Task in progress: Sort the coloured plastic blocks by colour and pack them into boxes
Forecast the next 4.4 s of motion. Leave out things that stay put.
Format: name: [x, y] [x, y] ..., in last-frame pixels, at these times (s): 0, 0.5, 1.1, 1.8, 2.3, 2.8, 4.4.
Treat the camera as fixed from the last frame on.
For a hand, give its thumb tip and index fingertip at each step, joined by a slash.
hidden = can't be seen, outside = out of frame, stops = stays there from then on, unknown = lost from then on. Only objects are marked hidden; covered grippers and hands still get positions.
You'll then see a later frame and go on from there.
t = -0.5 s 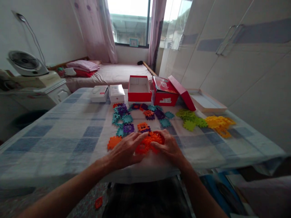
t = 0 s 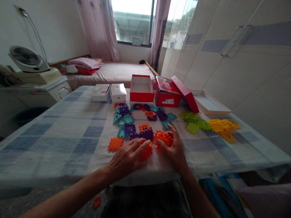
bunch of orange blocks: [163, 139] [159, 144] [161, 145] [179, 143] [217, 140] [217, 140] [213, 145]
small bunch of orange blocks: [145, 151] [148, 146] [154, 147] hidden hidden hidden hidden
left hand: [145, 159]/[150, 142] [146, 152]/[148, 135] [153, 154]/[155, 142] [170, 152]/[173, 138] [141, 113]/[143, 110] [132, 112]/[134, 112] [132, 112]/[134, 115]
right hand: [159, 140]/[166, 127] [162, 140]/[158, 136] [168, 139]/[163, 136] [187, 136]/[180, 133] [216, 134]/[216, 133] [233, 134]/[225, 132] [210, 117]/[208, 120]

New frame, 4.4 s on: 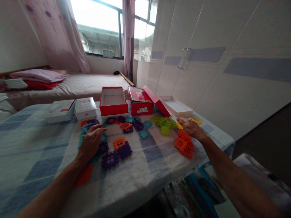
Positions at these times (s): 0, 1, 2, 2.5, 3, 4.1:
handful of orange blocks: hidden [123, 127] [120, 127] [122, 128] [118, 132] [118, 142]
left hand: [102, 129]/[107, 131] [101, 130]/[105, 130] [103, 130]/[107, 129] [100, 129]/[105, 129] [100, 130]/[105, 129] [96, 128]/[102, 127]
right hand: [178, 119]/[178, 122] [122, 130]/[126, 127] [116, 123]/[118, 118] [121, 118]/[120, 117] [118, 129]/[121, 127] [115, 144]/[118, 140]

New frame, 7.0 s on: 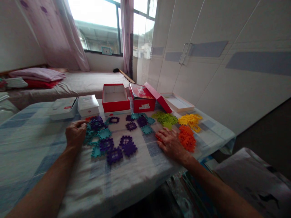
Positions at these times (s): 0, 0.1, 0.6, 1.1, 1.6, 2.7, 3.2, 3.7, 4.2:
single orange block: [88, 119] [88, 119] [88, 119] [88, 119] [88, 119] [90, 118] [89, 118] [123, 126] [173, 128]
left hand: [84, 125]/[88, 122] [85, 125]/[88, 122] [85, 125]/[88, 122] [83, 124]/[88, 122] [93, 124]/[95, 121] [91, 121]/[96, 118] [86, 120]/[87, 115] [124, 125]/[121, 118] [113, 130]/[114, 127]
right hand: [158, 141]/[155, 135] [161, 140]/[159, 135] [169, 131]/[168, 131] unknown

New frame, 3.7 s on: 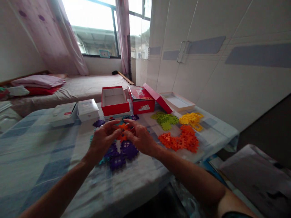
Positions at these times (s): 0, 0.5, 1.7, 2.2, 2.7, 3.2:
single orange block: [123, 130] [174, 129] hidden hidden hidden hidden
bunch of teal blocks: hidden hidden [117, 121] [113, 137] [105, 127] [104, 127]
single teal block: hidden [143, 134] [142, 133] [142, 133] [130, 122] [130, 121]
left hand: [123, 129]/[120, 122] [112, 135]/[114, 131] [118, 124]/[119, 117] [113, 142]/[118, 134] [108, 130]/[108, 121] [101, 124]/[108, 123]
right hand: [125, 132]/[123, 122] [178, 129]/[175, 126] [145, 135]/[142, 129] [145, 134]/[141, 130] [132, 125]/[132, 117] [130, 124]/[131, 121]

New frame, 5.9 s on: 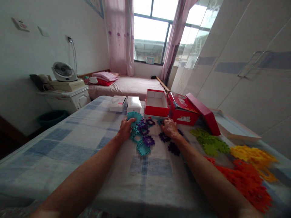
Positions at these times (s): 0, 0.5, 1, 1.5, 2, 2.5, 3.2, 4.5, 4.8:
bunch of teal blocks: [134, 118] [137, 120] [141, 122] [133, 118] [137, 136] [131, 146] stops
single teal block: [161, 123] [147, 140] [157, 127] hidden hidden hidden hidden hidden hidden
left hand: [137, 120]/[136, 118] [138, 120]/[137, 119] [142, 122]/[141, 120] [134, 118]/[135, 115] [141, 137]/[145, 130] [144, 124]/[145, 121] [142, 126]/[145, 124] [136, 122]/[138, 120] [136, 121]/[138, 119]
right hand: [162, 124]/[162, 124] [146, 144]/[144, 141] [156, 130]/[156, 129] [149, 131]/[148, 123] [151, 128]/[149, 125] [162, 123]/[160, 120] [164, 124]/[163, 123] [144, 119]/[145, 117] [139, 121]/[141, 119]

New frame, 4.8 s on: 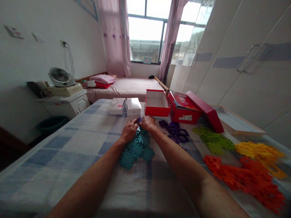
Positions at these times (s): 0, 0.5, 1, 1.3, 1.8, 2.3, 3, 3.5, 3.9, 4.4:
bunch of purple blocks: [179, 136] [179, 136] [179, 147] [177, 143] [180, 140] stops
single purple block: [140, 121] [165, 121] [165, 124] stops
bunch of yellow blocks: [259, 155] [259, 155] [259, 155] [259, 155] [259, 155] [261, 153] [253, 147] [252, 147] [252, 146] [262, 150]
left hand: [137, 124]/[139, 121] [136, 124]/[139, 122] [136, 125]/[138, 122] [137, 125]/[138, 122] [135, 120]/[137, 117] [202, 154]/[206, 154] [197, 159]/[205, 162] [197, 160]/[205, 162] [196, 159]/[204, 161] [194, 159]/[202, 161]
right hand: [140, 123]/[142, 121] [168, 119]/[167, 119] [180, 153]/[177, 143] [181, 145]/[177, 142] [191, 173]/[186, 163] [267, 155]/[286, 150] [250, 146]/[258, 141] [251, 146]/[261, 142] [253, 146]/[262, 141] [271, 145]/[280, 146]

